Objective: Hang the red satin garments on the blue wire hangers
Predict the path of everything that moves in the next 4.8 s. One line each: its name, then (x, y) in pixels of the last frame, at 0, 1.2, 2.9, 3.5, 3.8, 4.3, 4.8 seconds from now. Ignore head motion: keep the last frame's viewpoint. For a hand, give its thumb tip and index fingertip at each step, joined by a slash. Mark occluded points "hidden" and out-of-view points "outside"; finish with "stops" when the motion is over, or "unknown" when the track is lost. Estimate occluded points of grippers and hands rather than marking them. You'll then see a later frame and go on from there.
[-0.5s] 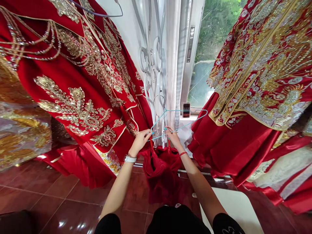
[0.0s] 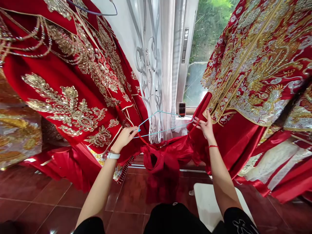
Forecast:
red satin dress: (165, 162) (166, 161) (158, 165) (159, 165) (158, 165) (160, 163) (161, 163)
right hand: (197, 123)/(204, 110) (199, 118)/(202, 102) (178, 121)/(170, 117) stops

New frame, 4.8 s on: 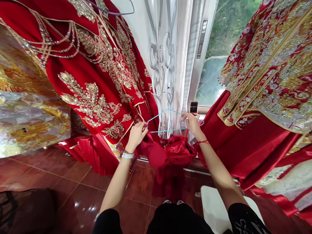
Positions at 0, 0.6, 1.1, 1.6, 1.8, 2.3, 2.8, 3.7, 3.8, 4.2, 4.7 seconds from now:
red satin dress: (168, 160) (171, 159) (173, 156) (175, 157) (176, 157) (176, 153) (176, 157) (173, 157) (173, 156) (171, 153) (170, 156)
right hand: (189, 121)/(180, 117) (197, 142)/(199, 138) (208, 136)/(206, 138) (215, 118)/(210, 115) (210, 117)/(205, 112) (207, 113)/(204, 102) (195, 115)/(193, 97) (195, 121)/(185, 108) (193, 121)/(183, 109) (203, 126)/(202, 118) (193, 126)/(194, 123)

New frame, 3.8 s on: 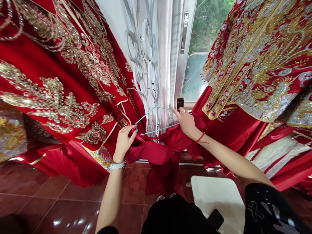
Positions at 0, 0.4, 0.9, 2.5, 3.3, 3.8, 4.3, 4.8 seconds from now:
red satin dress: (163, 155) (161, 152) (160, 155) (156, 158) (154, 153) (153, 153) (153, 153) (156, 152)
right hand: (180, 118)/(170, 106) (190, 122)/(188, 114) (180, 123)/(182, 120) (150, 109)/(151, 110) (149, 110)/(151, 111) (138, 128)/(132, 127) (136, 127)/(133, 129) (137, 128)/(134, 128)

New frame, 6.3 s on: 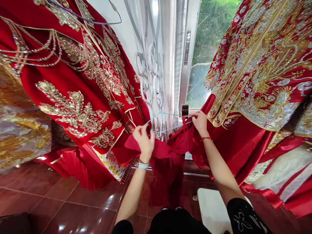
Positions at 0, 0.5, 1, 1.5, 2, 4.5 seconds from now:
left hand: (151, 129)/(149, 124) (183, 121)/(186, 119) (179, 120)/(182, 116) (177, 129)/(179, 122) unknown
right hand: (194, 117)/(189, 116) (191, 117)/(187, 116) (182, 120)/(179, 111) (180, 121)/(178, 119) (176, 125)/(175, 121) (184, 174)/(182, 170)

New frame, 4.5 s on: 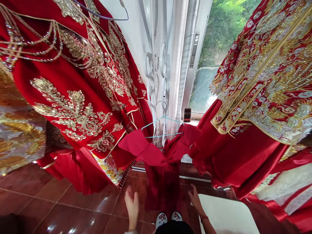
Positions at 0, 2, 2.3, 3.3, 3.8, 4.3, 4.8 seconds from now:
light blue wire hanger: (165, 126) (172, 123) (174, 124) (174, 125) (173, 127) (170, 128) (161, 129)
red satin dress: (163, 162) (166, 170) (165, 170) (164, 171) (164, 173) (159, 176) (161, 183)
left hand: (135, 191)/(131, 184) (148, 139)/(150, 135) (152, 141)/(153, 136) (151, 139)/(151, 139) (145, 138)/(146, 141) (132, 149)/(132, 153) (138, 165)/(134, 161)
right hand: (186, 182)/(184, 176) (175, 131)/(174, 130) (177, 130)/(176, 135) (177, 133)/(175, 137) (176, 134)/(175, 138) (168, 152)/(169, 139) (177, 150)/(175, 146)

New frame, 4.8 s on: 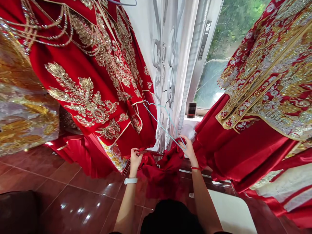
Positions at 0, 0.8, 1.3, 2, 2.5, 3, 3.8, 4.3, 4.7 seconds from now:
light blue wire hanger: (165, 121) (166, 119) (166, 119) (166, 119) (166, 119) (166, 119) (164, 119) (168, 121) (171, 122)
red satin dress: (162, 172) (164, 171) (169, 173) (172, 173) (173, 171) (171, 175) (162, 171) (160, 169) (159, 168)
left hand: (141, 154)/(138, 151) (146, 153)/(143, 148) (177, 152)/(176, 155) (171, 160)/(171, 156) (170, 149)/(170, 145) (167, 146)/(167, 143) (144, 147)/(135, 144) (138, 145)/(121, 137) (136, 136)/(113, 128)
right hand: (179, 142)/(177, 139) (190, 148)/(187, 146) (182, 148)/(180, 147) (185, 148)/(182, 147) (178, 154)/(175, 150) (172, 152)/(173, 154) (166, 125)/(167, 130) (171, 126)/(170, 127) (176, 128)/(177, 129)

